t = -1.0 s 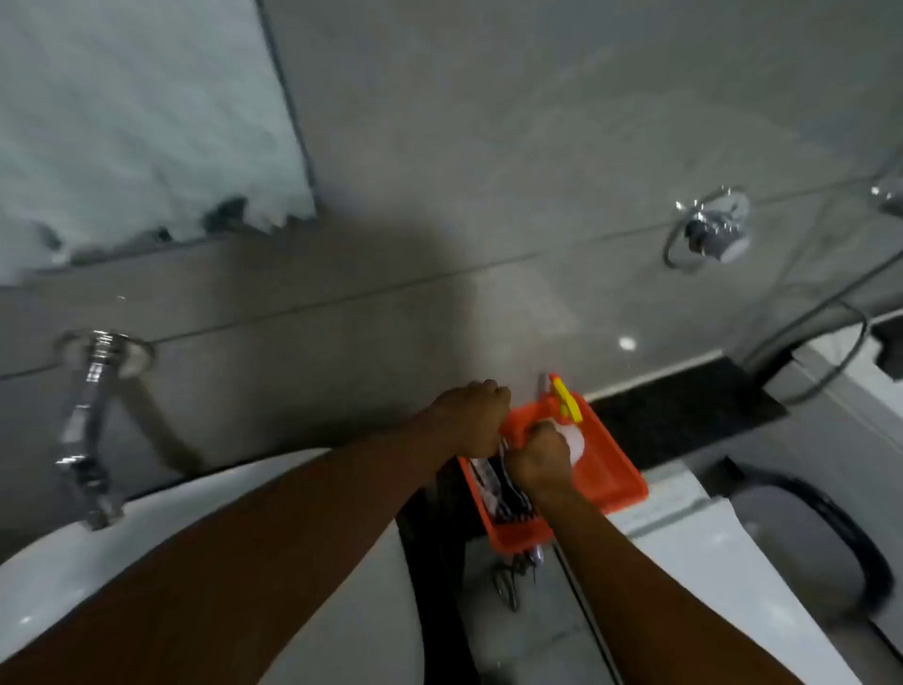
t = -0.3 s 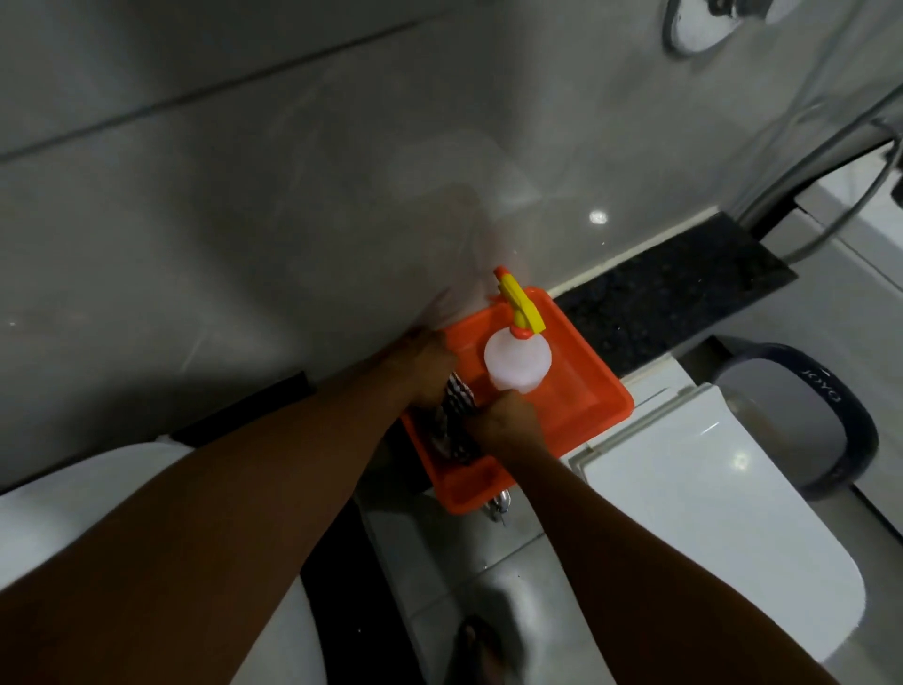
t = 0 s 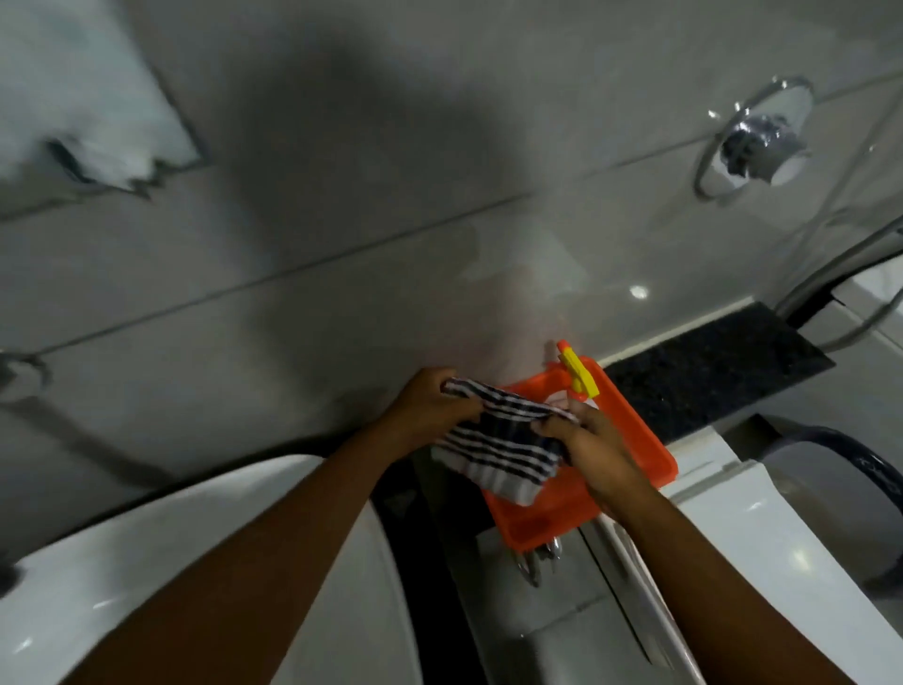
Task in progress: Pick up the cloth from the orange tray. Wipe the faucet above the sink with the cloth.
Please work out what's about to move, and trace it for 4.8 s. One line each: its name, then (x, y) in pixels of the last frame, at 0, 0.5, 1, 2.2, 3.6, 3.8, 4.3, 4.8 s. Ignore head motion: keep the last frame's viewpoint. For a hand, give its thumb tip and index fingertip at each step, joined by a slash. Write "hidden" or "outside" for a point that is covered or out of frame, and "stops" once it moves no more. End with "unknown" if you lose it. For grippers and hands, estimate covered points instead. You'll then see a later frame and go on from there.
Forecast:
black and white striped cloth: (498, 439) outside outside outside outside outside outside outside
left hand: (479, 413)/(472, 410) outside outside outside (8, 546)/outside outside/(27, 498) outside/(29, 559) outside
right hand: (535, 426)/(533, 421) (74, 411)/(66, 385) outside/(36, 339) (191, 361)/(107, 279) (206, 374)/(113, 285) (198, 383)/(116, 289) (48, 606)/(30, 590) outside

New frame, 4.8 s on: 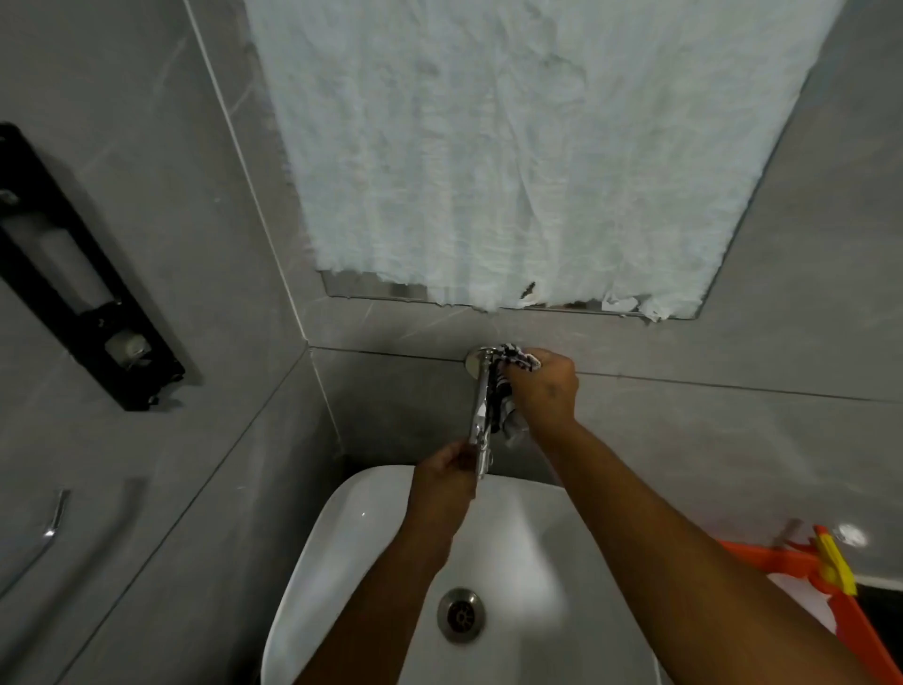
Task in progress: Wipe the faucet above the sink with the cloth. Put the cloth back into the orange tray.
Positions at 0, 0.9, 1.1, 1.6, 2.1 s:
black and white striped cloth: (506, 381) (475, 471) (484, 477) (632, 591) (722, 612)
left hand: (481, 461)/(491, 448) (450, 471)/(452, 455) (457, 466)/(458, 452) (609, 565)/(596, 548) (743, 592)/(727, 588)
right hand: (510, 364)/(507, 375) (500, 452)/(474, 452) (502, 457)/(486, 445) (662, 588)/(655, 566) (734, 632)/(732, 632)

